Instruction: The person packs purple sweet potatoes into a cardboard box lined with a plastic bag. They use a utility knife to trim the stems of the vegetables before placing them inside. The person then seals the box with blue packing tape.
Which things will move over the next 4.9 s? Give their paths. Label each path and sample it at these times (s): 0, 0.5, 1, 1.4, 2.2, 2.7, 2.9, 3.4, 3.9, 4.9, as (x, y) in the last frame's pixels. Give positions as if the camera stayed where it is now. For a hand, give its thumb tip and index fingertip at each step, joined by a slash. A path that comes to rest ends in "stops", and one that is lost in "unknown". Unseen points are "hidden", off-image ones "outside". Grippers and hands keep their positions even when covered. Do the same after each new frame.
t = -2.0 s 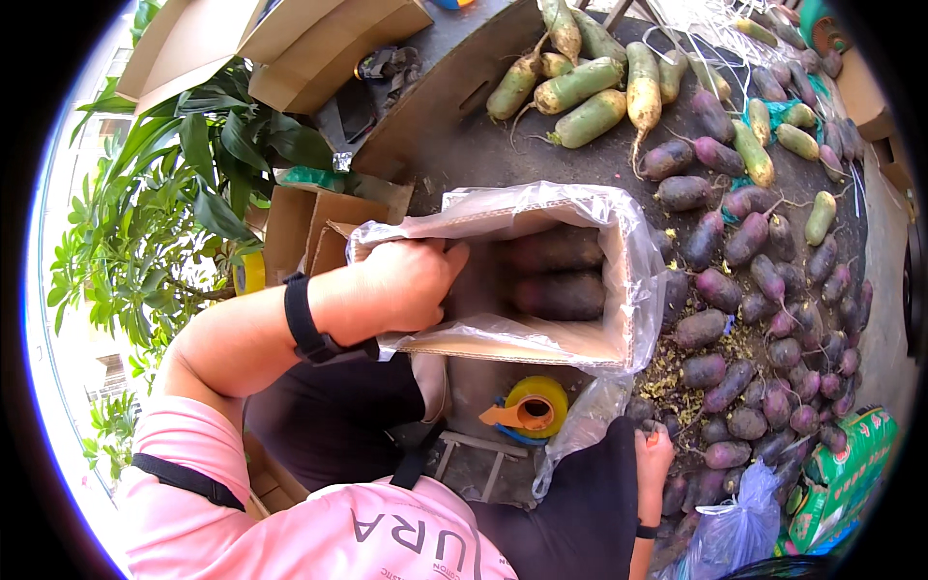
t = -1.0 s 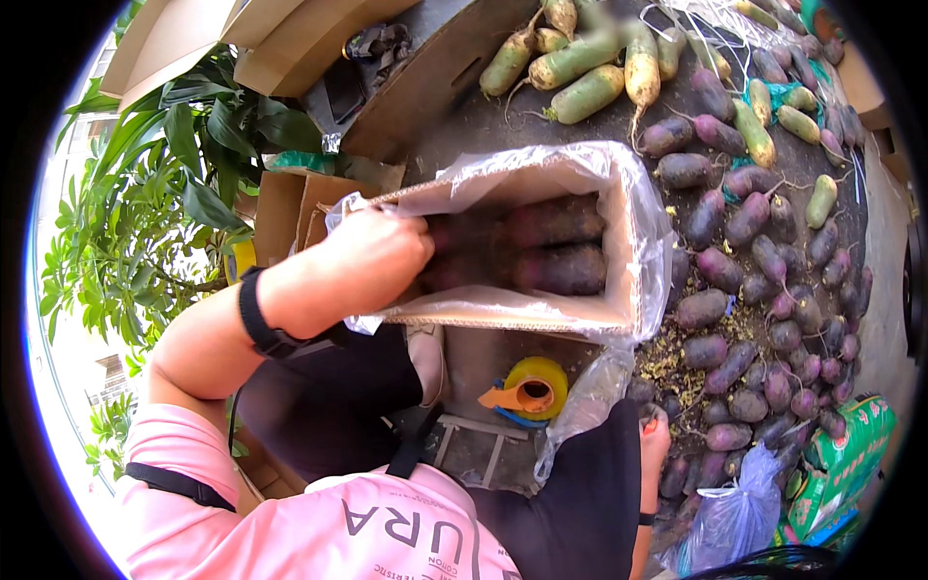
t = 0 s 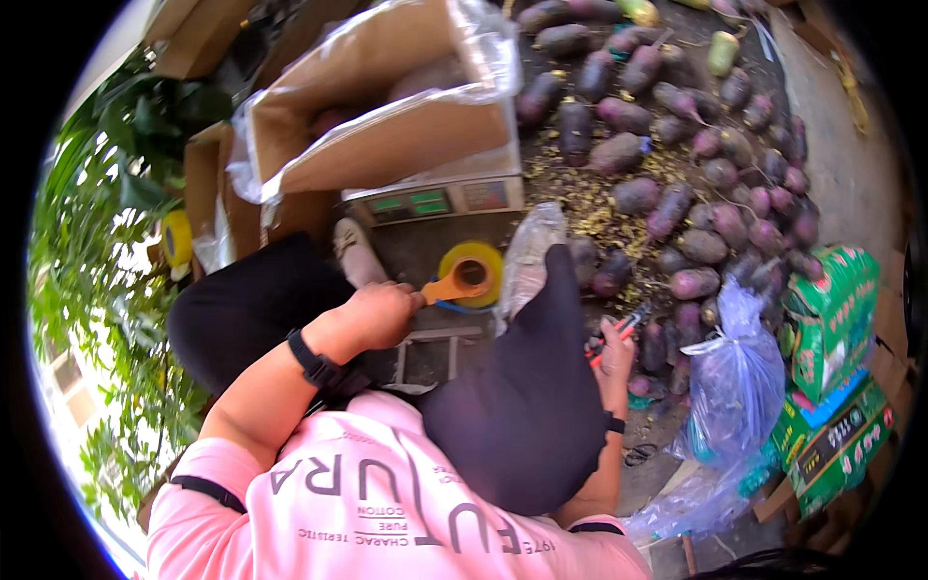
orange utility knife: (615, 336) (649, 259) (648, 267) (646, 259) (640, 290) hidden hidden hidden hidden hidden
purple sweet potato: (670, 212) (670, 212) (658, 217) (608, 195) (574, 224) (441, 297) (430, 290) (260, 193) hidden hidden
left hand: (406, 319)/(415, 307) (483, 292)/(491, 282) (583, 253)/(577, 223) (617, 226)/(597, 181) (576, 248)/(548, 204) (453, 267)/(461, 282) (442, 265)/(445, 275) (245, 243)/(266, 169) (365, 132)/(376, 119) (249, 127)/(250, 115)
right hand: (605, 319)/(605, 319) (642, 237)/(648, 246) (655, 246)/(645, 250) (624, 257)/(631, 257) (626, 284)/(632, 288) (641, 380)/(644, 383) (640, 396)/(642, 398) (633, 377)/(634, 381) (625, 378)/(626, 382) (627, 387)/(627, 390)

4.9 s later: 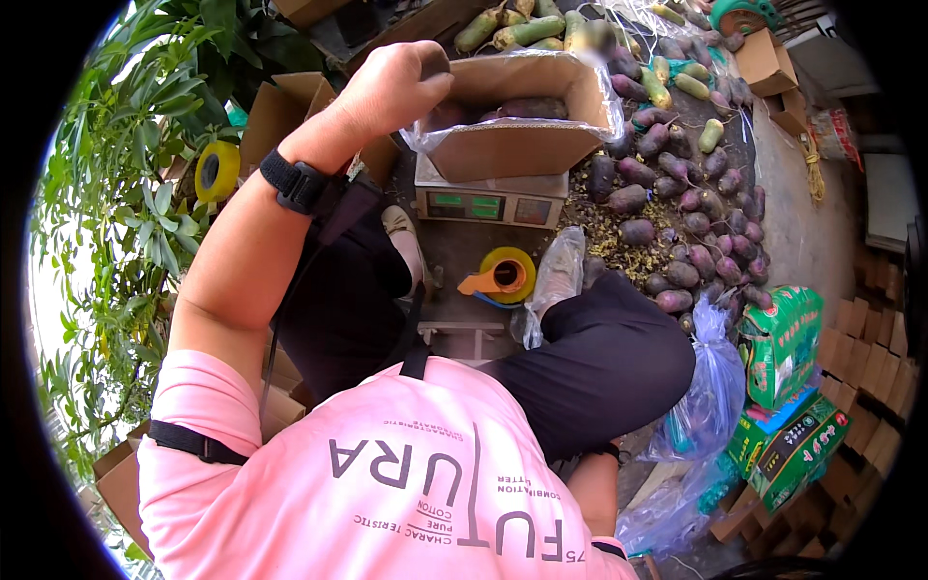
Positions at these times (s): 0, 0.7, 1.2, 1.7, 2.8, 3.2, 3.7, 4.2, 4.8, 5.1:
orange utility knife: hidden (677, 126) (611, 149) (608, 170) (578, 374) (653, 275) (690, 193) (656, 247) (647, 274) (645, 298)
purple sweet potato: (674, 167) (674, 167) (674, 167) (674, 167) (674, 167) (674, 167) (674, 167) (658, 203) (618, 217) (623, 211)
left hand: (443, 78)/(437, 70) (444, 110)/(412, 123) (425, 118)/(406, 123) (419, 105)/(391, 111) (492, 235)/(505, 222) (532, 280)/(534, 270) (531, 277)/(530, 271) (537, 285)/(535, 280) (595, 189)/(624, 206) (607, 186)/(624, 209)
right hand: (615, 388)/(614, 392) (656, 125)/(663, 133) (600, 154)/(607, 159) (596, 170)/(608, 173) (567, 366)/(568, 372) (636, 262)/(635, 269) (684, 193)/(691, 189) (657, 229)/(660, 229) (640, 267)/(635, 263) (642, 279)/(638, 279)

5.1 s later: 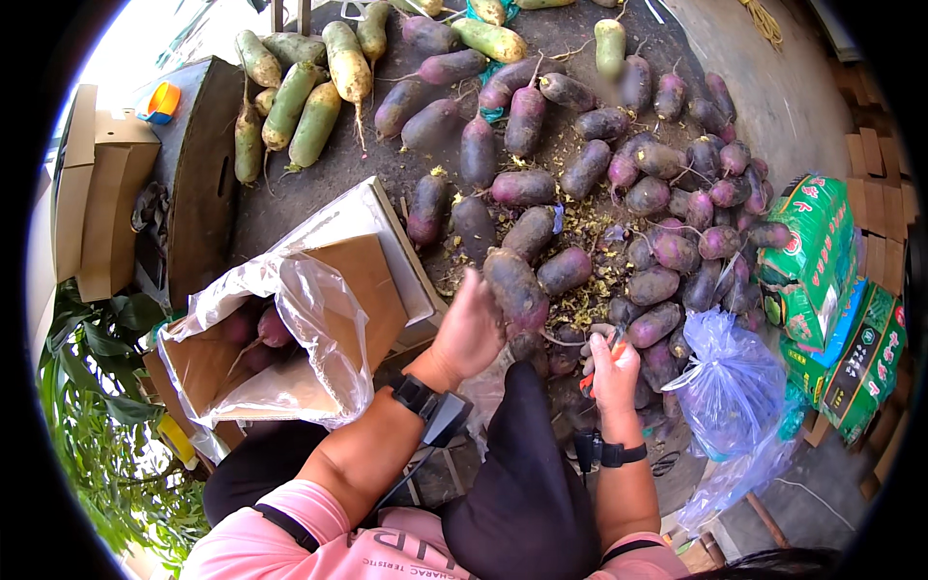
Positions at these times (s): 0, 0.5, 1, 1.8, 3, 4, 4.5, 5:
orange utility knife: (606, 360) (597, 362) (666, 298) (604, 261) (557, 340) (581, 345) (572, 352) (597, 359)
purple sweet potato: (654, 286) (654, 286) (654, 286) (604, 250) (528, 305) (194, 449) (264, 338) hidden
left hand: (476, 267)/(523, 268) (481, 254)/(482, 259) (523, 328)/(527, 324) (523, 332)/(527, 328) (498, 274)/(533, 280) (249, 487)/(209, 370) (256, 368)/(253, 320) (147, 429)/(135, 399)
right hand: (594, 337)/(591, 333) (584, 355)/(586, 355) (655, 278)/(659, 288) (601, 275)/(623, 255) (555, 340)/(565, 334) (564, 344)/(571, 335) (556, 353)/(563, 341) (568, 364)/(581, 348)

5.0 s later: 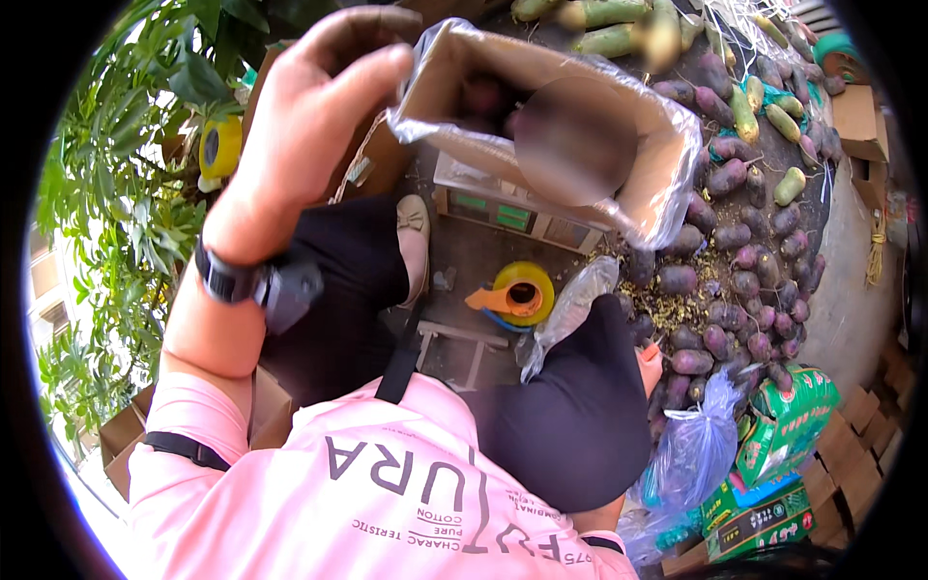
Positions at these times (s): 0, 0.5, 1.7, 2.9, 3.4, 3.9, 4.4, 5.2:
cardboard box lined with plastic: (548, 133) (548, 133) (547, 133) (544, 167) (549, 165) (548, 173) (558, 176) (569, 182)
purple sweet potato: hidden hidden (563, 138) (572, 150) (589, 140) (558, 151) hidden hidden
left hand: (400, 58)/(409, 25) (412, 54)/(419, 20) (482, 115)/(492, 107) (526, 151)/(534, 140) (495, 164)/(519, 161) (488, 192)/(497, 188) (482, 198)/(489, 197) (475, 203)/(489, 202)
right hand: (629, 341)/(641, 337) (563, 257)/(575, 251) (633, 194)/(635, 153) (580, 177)/(613, 174) (597, 164)/(624, 163) (550, 139)/(562, 143) (517, 138)/(551, 128) (525, 114)/(554, 132)

